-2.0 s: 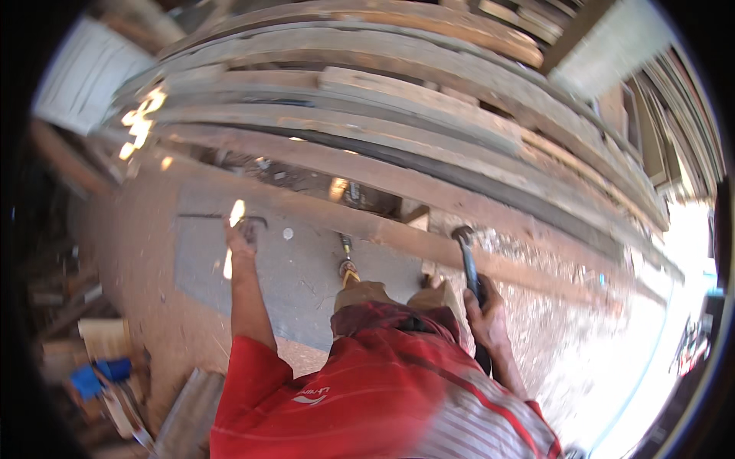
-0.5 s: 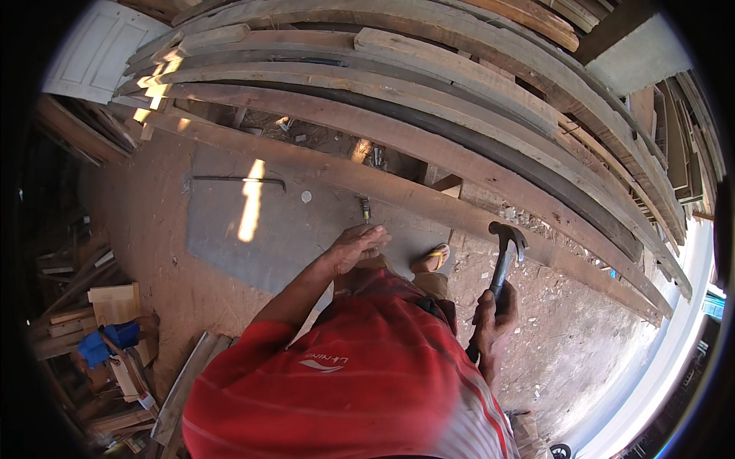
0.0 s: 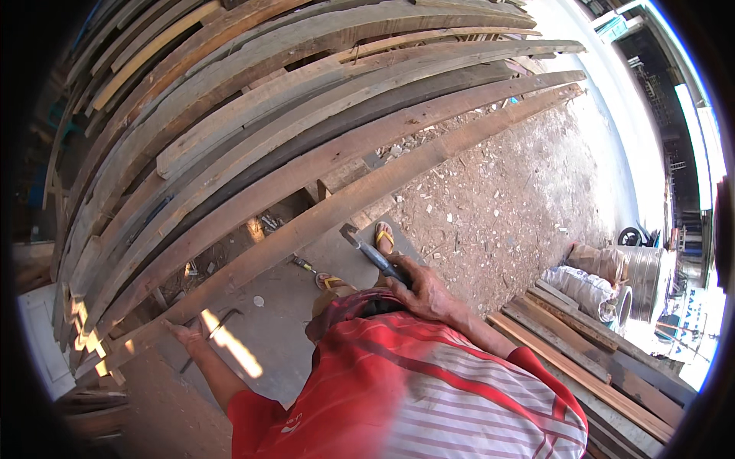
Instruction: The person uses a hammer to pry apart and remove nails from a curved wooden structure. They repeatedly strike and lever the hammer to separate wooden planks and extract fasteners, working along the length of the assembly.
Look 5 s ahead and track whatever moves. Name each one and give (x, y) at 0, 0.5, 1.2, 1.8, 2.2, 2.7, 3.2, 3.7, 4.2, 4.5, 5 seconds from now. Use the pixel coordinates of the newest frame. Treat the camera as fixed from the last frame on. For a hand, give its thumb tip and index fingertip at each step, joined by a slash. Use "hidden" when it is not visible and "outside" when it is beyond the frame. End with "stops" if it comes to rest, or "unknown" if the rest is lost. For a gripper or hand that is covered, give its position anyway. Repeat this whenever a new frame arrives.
claw hammer with black handle: (384, 263) (392, 251) (446, 245) (497, 204) (469, 201) (500, 191) (501, 185) (469, 205) (394, 242) (318, 262) (328, 253)
long reddish-brown wooden plank: (324, 217) (345, 217) (357, 234) (243, 297) (223, 302) (232, 313) (296, 240) (279, 255) (189, 230) stops
left hand: (162, 321)/(173, 311) (174, 322)/(184, 311) (179, 343)/(183, 314) (208, 319)/(219, 290) (217, 295)/(228, 283) (260, 287)/(266, 272) (277, 265)/(284, 248) (283, 251)/(295, 234) (304, 308)/(302, 310) (351, 381)/(362, 383) (338, 385)/(341, 384)
right hand: (392, 282)/(391, 263) (401, 268)/(400, 248) (439, 254)/(442, 242) (492, 190)/(488, 187) (459, 183)/(461, 189) (491, 174)/(491, 180) (494, 173)/(494, 166) (459, 203)/(458, 197) (383, 249)/(383, 233) (318, 271)/(322, 265) (315, 256)/(321, 246)

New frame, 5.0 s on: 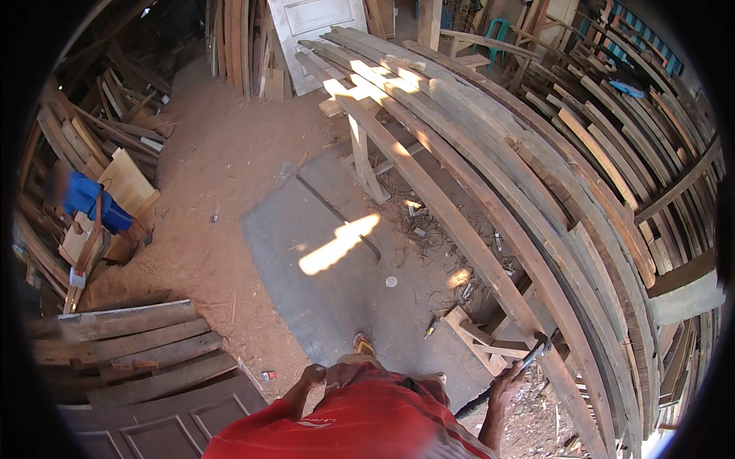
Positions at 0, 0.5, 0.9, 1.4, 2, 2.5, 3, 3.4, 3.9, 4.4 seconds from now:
claw hammer with black handle: (516, 369) (511, 361) (500, 347) (392, 272) (318, 128) (323, 107) (336, 65) (326, 73) (321, 76) (325, 51)
long reddish-brown wooden plank: (471, 244) (471, 244) (471, 244) (471, 244) (471, 244) (471, 244) (336, 91) stops
left hand: (325, 369)/(324, 371) (284, 314)/(288, 317) (270, 274)/(272, 278) (270, 265)/(269, 267) (276, 147)/(276, 152) (307, 78)/(306, 89) (320, 72)/(308, 80) (323, 72)/(314, 78) stops
right hand: (521, 362)/(514, 362) (523, 343)/(518, 359) (496, 339)/(488, 351) (379, 278)/(381, 282) (310, 129)/(314, 137) (316, 105)/(320, 113) (325, 70)/(326, 71) (320, 75)/(324, 74) (319, 75)/(322, 77) (317, 54)/(319, 59)

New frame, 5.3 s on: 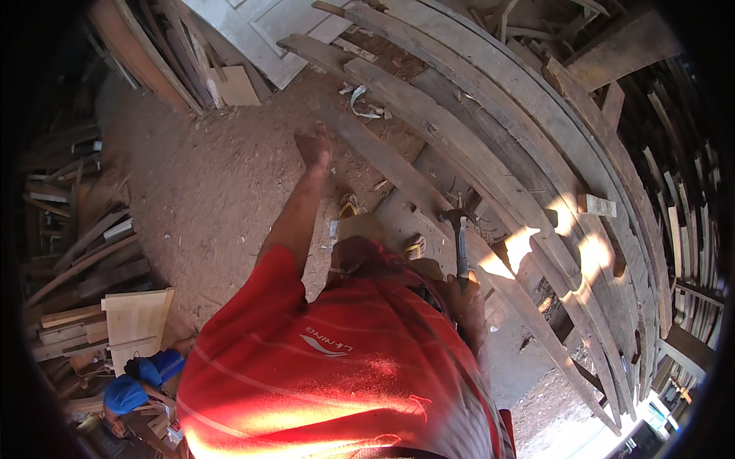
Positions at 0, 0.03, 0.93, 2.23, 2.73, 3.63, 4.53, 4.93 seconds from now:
claw hammer with black handle: (463, 271) (461, 272) (405, 269) (398, 281) (386, 279) (402, 269) (391, 263) (395, 261)
long reddish-brown wooden plank: (473, 246) (473, 246) (484, 278) (483, 273) (477, 277) (484, 271) (494, 286) (490, 283)
left hand: (326, 118)/(303, 123) (321, 112)/(297, 115) (325, 102)/(324, 105) (320, 100)/(324, 108) (321, 98)/(320, 103) (321, 38)/(333, 41) (355, 68)/(329, 67) (357, 83)/(337, 85)
right hand: (449, 283)/(460, 284) (451, 279)/(460, 283) (393, 261)/(392, 273) (385, 275)/(382, 289) (375, 275)/(371, 283) (389, 264)/(385, 273) stops

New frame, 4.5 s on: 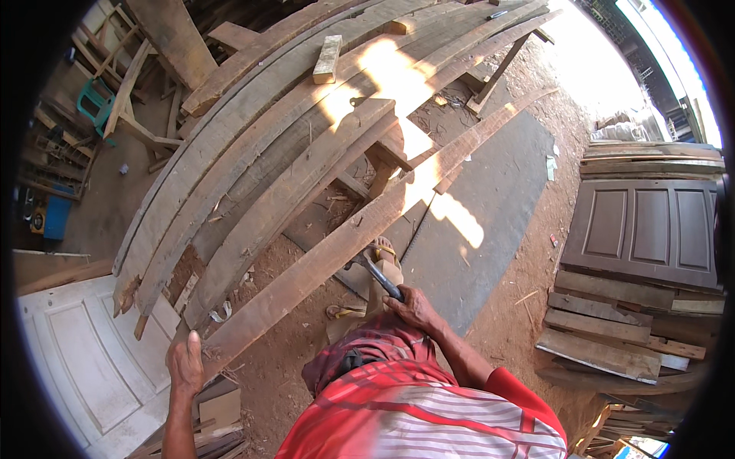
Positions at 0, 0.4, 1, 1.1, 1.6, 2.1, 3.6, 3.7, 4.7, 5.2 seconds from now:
claw hammer with black handle: (390, 288) (388, 284) (393, 287) (390, 287) (396, 286) (392, 285) (387, 292) (387, 294) (392, 307) (360, 330)
long reddish-brown wooden plank: (408, 189) (408, 191) (415, 197) (414, 194) (415, 191) (416, 190) (402, 199) (403, 199) (336, 243) (338, 229)
left hand: (191, 332)/(194, 351) (208, 323)/(212, 339) (243, 334)/(249, 347) (245, 336)/(251, 348) (253, 335)/(259, 344) (258, 341)/(263, 351) (266, 401)/(251, 354) (265, 403)/(251, 356) (249, 372)/(236, 340) (258, 342)/(237, 324)
right hand: (387, 298)/(398, 299) (386, 295)/(396, 296) (388, 297)/(401, 298) (386, 296)/(398, 297) (394, 298)/(406, 298) (390, 296)/(400, 295) (391, 306)/(399, 298) (391, 306)/(399, 299) (394, 321)/(408, 313) (366, 344)/(373, 329)

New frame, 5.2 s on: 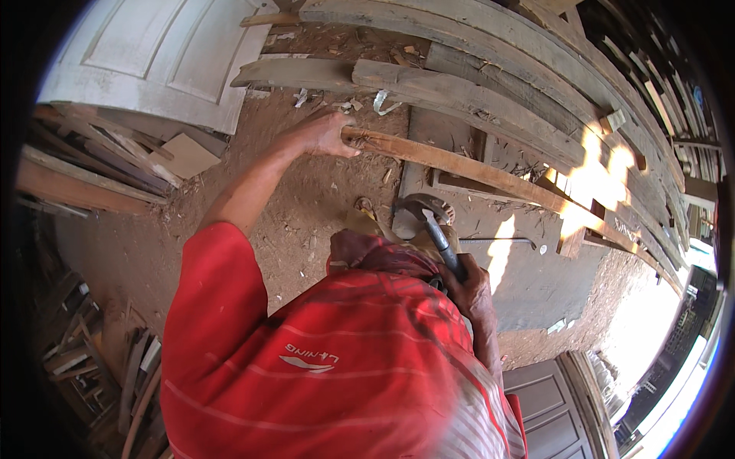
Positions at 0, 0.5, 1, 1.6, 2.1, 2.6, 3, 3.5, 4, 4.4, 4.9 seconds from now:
claw hammer with black handle: (449, 255) (419, 192) (423, 197) (471, 195) (443, 200) (445, 204) (446, 204) (459, 197) (469, 127) (443, 116) (396, 100)
long reddish-brown wooden plank: (523, 189) (524, 188) (522, 190) (522, 189) (527, 189) (525, 191) (521, 185) (512, 183) (542, 202) (534, 195) (526, 194)
left hand: (354, 156)/(350, 123) (359, 154)/(355, 128) (360, 154)/(355, 129) (357, 154)/(353, 133) (361, 160)/(354, 131) (362, 146)/(371, 109) (363, 102)/(355, 121) (369, 101)/(355, 110) (361, 100)/(348, 123) (359, 103)/(350, 119) (358, 102)/(356, 121)
right hand: (442, 269)/(454, 265) (409, 204)/(426, 209) (411, 208)/(424, 209) (442, 198)/(447, 199) (429, 208)/(441, 215) (430, 210)/(438, 215) (430, 205)/(437, 214) (445, 192)/(447, 199) (532, 82)/(506, 108) (487, 68)/(469, 98) (409, 44)/(417, 76)

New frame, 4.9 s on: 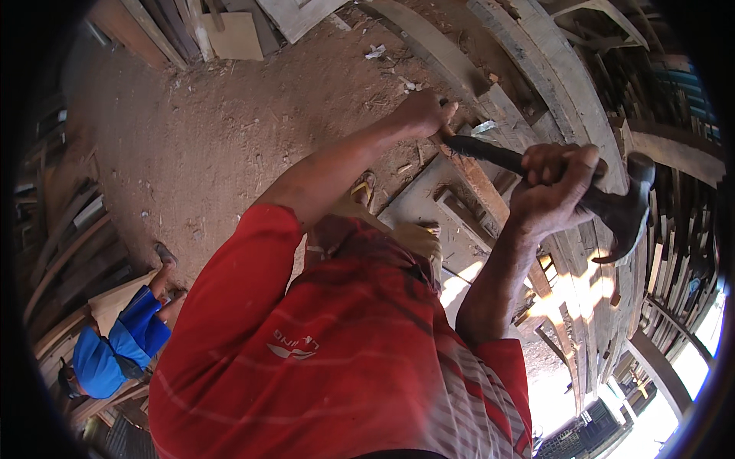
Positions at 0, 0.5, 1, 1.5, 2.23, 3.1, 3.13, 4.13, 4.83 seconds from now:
claw hammer with black handle: (544, 170) (542, 115) (489, 80) (620, 190) (488, 235) (492, 268) (490, 265) (475, 258) (462, 255)
long reddish-brown wooden plank: (535, 273) (503, 217) (488, 200) (525, 254) (523, 255) (530, 259) stops
left hand: (455, 107)/(439, 119) (452, 107)/(436, 123) (454, 111)/(438, 125) (451, 106)/(429, 118) (442, 102)/(421, 110) (452, 119)/(434, 130) (451, 119)/(434, 131) (437, 147)/(455, 138) (427, 159)/(441, 140)
right hand: (591, 150)/(570, 168) (574, 62)/(561, 86) outside/(510, 22) (679, 150)/(651, 172) (479, 224)/(473, 235) (525, 310)/(511, 297) (522, 308)/(508, 295) (503, 309)/(493, 289) (483, 310)/(462, 291)

